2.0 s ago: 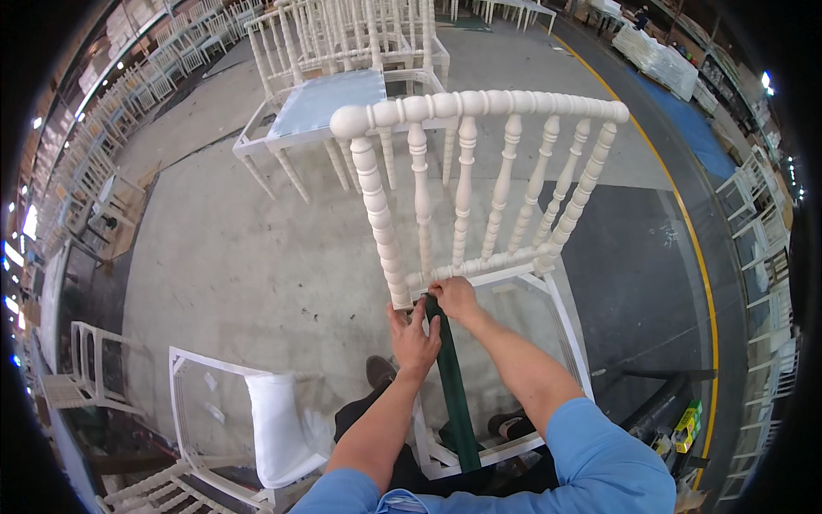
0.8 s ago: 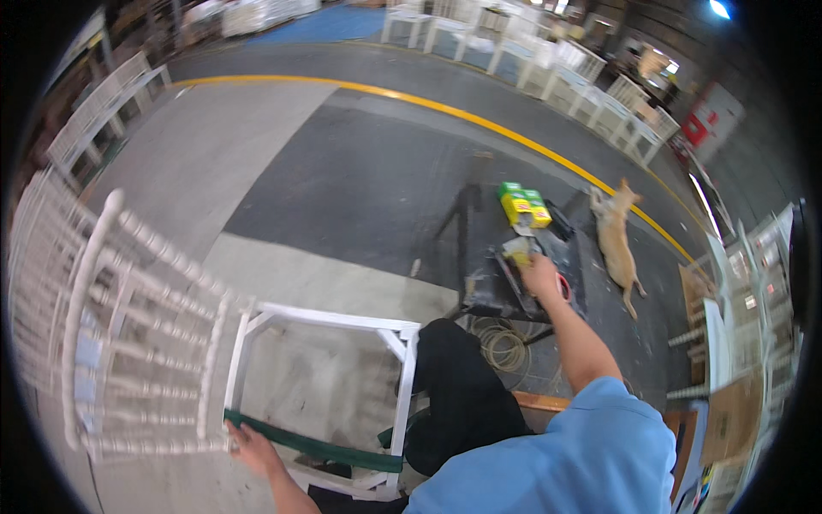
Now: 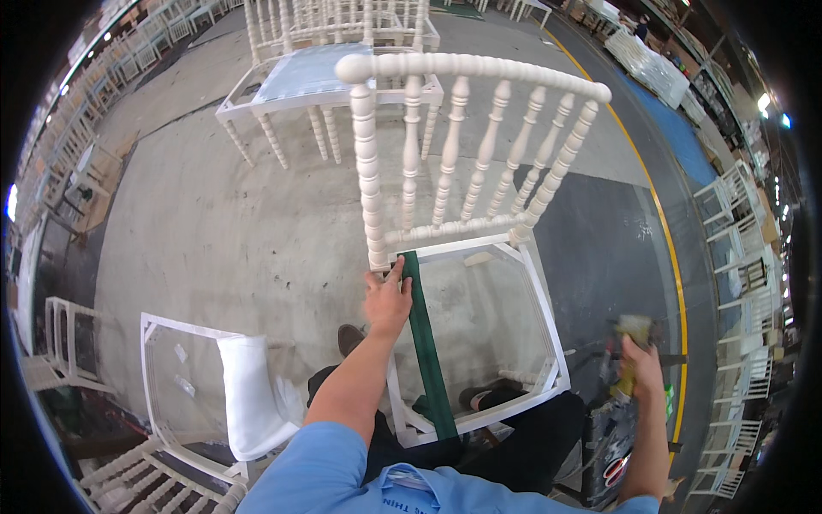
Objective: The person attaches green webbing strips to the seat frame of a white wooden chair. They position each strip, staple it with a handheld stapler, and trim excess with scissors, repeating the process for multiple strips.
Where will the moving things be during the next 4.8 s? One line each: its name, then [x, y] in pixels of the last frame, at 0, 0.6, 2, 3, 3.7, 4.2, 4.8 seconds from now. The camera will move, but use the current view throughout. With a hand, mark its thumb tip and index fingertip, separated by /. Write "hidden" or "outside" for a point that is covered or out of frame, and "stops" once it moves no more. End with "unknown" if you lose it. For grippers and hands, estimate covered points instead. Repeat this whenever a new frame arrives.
yellow pneumatic stapler: [628, 356] [426, 283] [414, 282] [473, 295] [560, 419] [550, 423] [579, 407]
left hand: [408, 283]/[401, 260] [413, 287]/[404, 261] [403, 285]/[404, 267] [402, 281]/[401, 266] [522, 411]/[535, 413] [535, 466]/[539, 433] [543, 403]/[542, 374]
right hand: [625, 339]/[623, 337] [421, 269]/[425, 273] [409, 266]/[415, 273] [468, 274]/[468, 275] [584, 371]/[540, 374] [573, 382]/[531, 370] [604, 388]/[580, 372]

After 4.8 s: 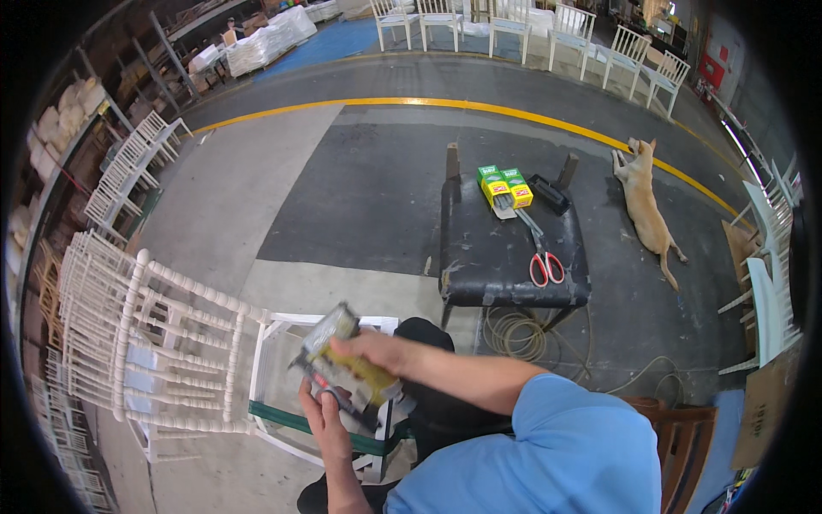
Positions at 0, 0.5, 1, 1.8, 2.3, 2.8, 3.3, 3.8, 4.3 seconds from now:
white wooden spindle-back chair frame: [234, 366] [239, 365] [221, 347] stops
yellow pneumatic stapler: [347, 365] [501, 241] [500, 254] stops
green webbing strip: [306, 423] [306, 423] [306, 423] [294, 411] [291, 413] [301, 404] [284, 407] stops
left hand: [324, 398]/[316, 380] [353, 450]/[358, 456] [316, 431]/[322, 434] [360, 415]/[367, 418] [396, 431]/[399, 432] [360, 443]/[360, 440] [356, 427]/[331, 417] [361, 423]/[333, 407] [362, 426]/[336, 411]
right hand: [329, 341]/[320, 350] [483, 218]/[486, 224] [479, 239]/[485, 231] [381, 409]/[375, 403] [351, 431]/[362, 433] [396, 434]/[405, 420] [396, 432]/[403, 420] [371, 415]/[374, 434] [348, 407]/[345, 419]

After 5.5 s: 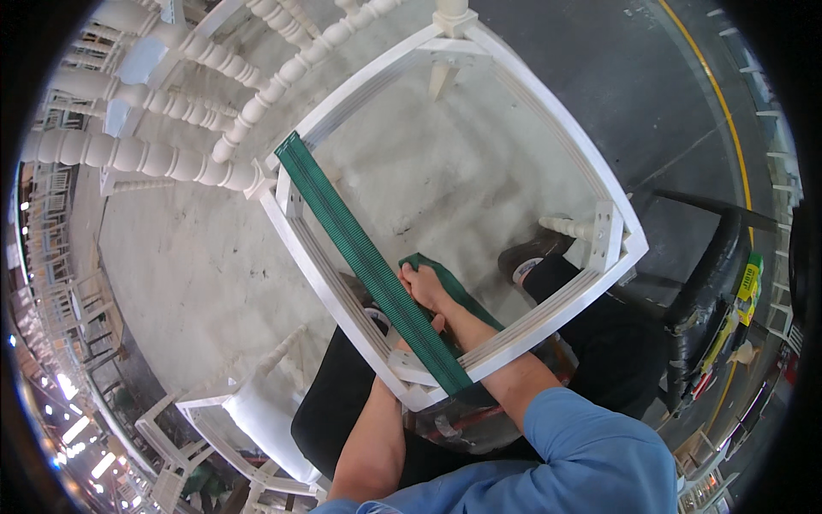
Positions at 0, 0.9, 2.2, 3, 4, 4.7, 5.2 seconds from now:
yellow pneumatic stapler: [713, 353] [718, 344] [516, 412] [499, 409] [564, 439] [515, 400] [509, 397]
green webbing strip: [366, 261] [371, 259] [403, 250] [405, 228] [392, 269] [367, 287] [363, 284]
left hand: [418, 314]/[432, 302] [429, 298]/[441, 287] [448, 312]/[463, 298] [444, 293]/[463, 290] [481, 363]/[473, 342] [440, 342]/[461, 338] [438, 342]/[461, 341]
right hand: [402, 260]/[399, 279] [717, 327]/[713, 323] [483, 416]/[500, 400] [466, 419]/[482, 399] [540, 456]/[546, 436] [483, 407]/[496, 392] [475, 407]/[489, 385]

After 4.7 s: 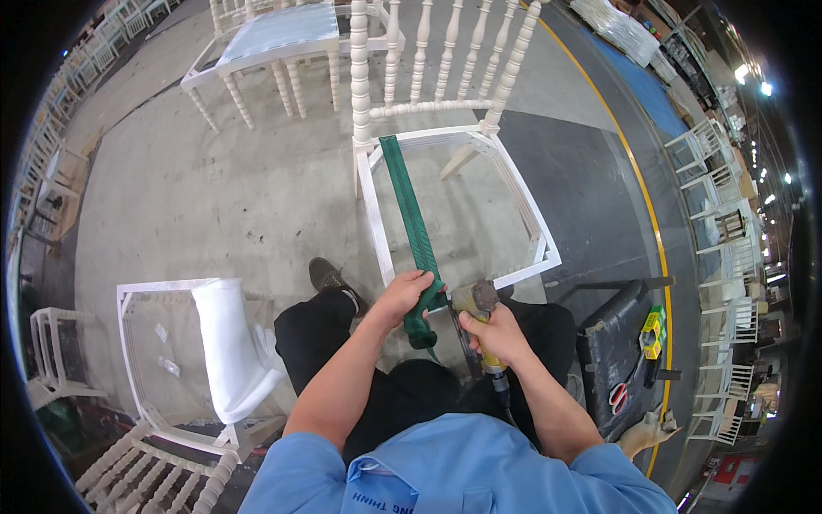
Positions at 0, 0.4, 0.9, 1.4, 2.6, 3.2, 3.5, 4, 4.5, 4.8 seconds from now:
yellow pneumatic stapler: [477, 326] [471, 329] [463, 333] [593, 316] [604, 377] stops
red-handled scissors: [623, 391] [623, 391] [623, 391] [623, 391] [607, 412] [490, 342] [437, 323] [530, 320] [602, 419] [628, 382]
green webbing strip: [410, 216] [406, 213] [406, 214] [414, 234] [413, 254] [421, 246] [420, 243] [412, 281] stops
left hand: [433, 272]/[442, 282] [433, 271]/[443, 282] [430, 270]/[441, 280] [415, 305]/[411, 304] [408, 340]/[396, 324] [395, 298]/[403, 306] [393, 307]/[401, 311] [405, 326]/[412, 312] [397, 356]/[398, 341] [406, 366]/[401, 354]
right hand: [458, 317]/[464, 317] [450, 320]/[458, 315] [442, 326]/[447, 317] [585, 310]/[586, 305] [592, 420]/[609, 407] [485, 358]/[490, 328] [449, 332]/[441, 317] [514, 336]/[530, 318] [592, 416]/[604, 414] [553, 307]/[563, 300]

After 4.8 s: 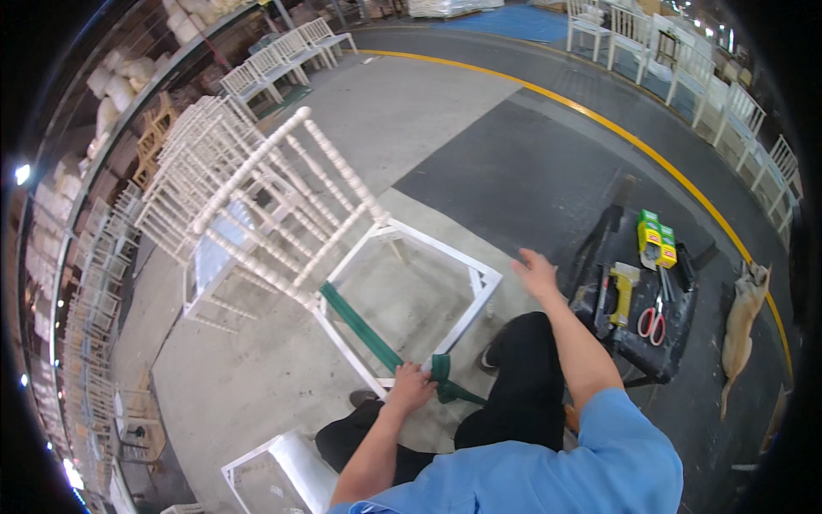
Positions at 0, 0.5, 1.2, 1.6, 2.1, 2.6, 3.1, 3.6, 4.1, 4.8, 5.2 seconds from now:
long green webbing strip: [444, 380] [444, 380] [437, 273] [404, 263] [438, 260] [480, 236] [446, 191] [441, 324] [432, 293] [463, 288] [416, 314]
left hand: [438, 384]/[432, 378] [445, 400]/[437, 394] [409, 275]/[410, 274] [371, 243]/[378, 247] [425, 321]/[423, 289] [452, 321]/[471, 310] [485, 338]/[481, 331] [470, 318]/[485, 327] [381, 282]/[384, 269] [413, 339]/[429, 335] [356, 281]/[370, 274]
right hand: [515, 264]/[525, 251] [473, 291]/[484, 282] [479, 283]/[491, 278] [430, 296]/[422, 295] [433, 231]/[425, 238] [505, 188]/[497, 181] [437, 167]/[446, 133] [458, 306]/[462, 330] [459, 303]/[453, 302] [448, 264]/[441, 250] [457, 340]/[449, 311]

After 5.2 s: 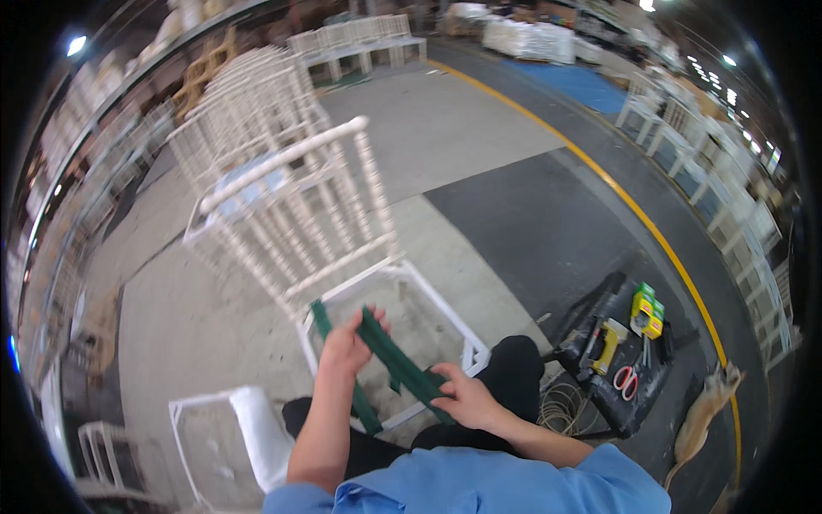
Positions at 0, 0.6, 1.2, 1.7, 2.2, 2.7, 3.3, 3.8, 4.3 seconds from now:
long green webbing strip: [405, 368] [393, 376] [404, 367] [426, 369] [430, 373] [432, 367] [421, 319] [418, 317] [426, 324]
left hand: [355, 311]/[371, 308] [363, 341]/[371, 332] [397, 351]/[407, 346] [411, 365]/[413, 363] [419, 363]/[421, 366] [420, 354]/[415, 347] [376, 274]/[375, 276] stops
right hand: [434, 403]/[436, 373] [409, 391]/[421, 389] [428, 350]/[419, 358] [431, 365]/[430, 365] [434, 357]/[430, 350] [434, 348]/[430, 339] [453, 360]/[452, 333] [442, 353]/[445, 328] [606, 353]/[617, 354]

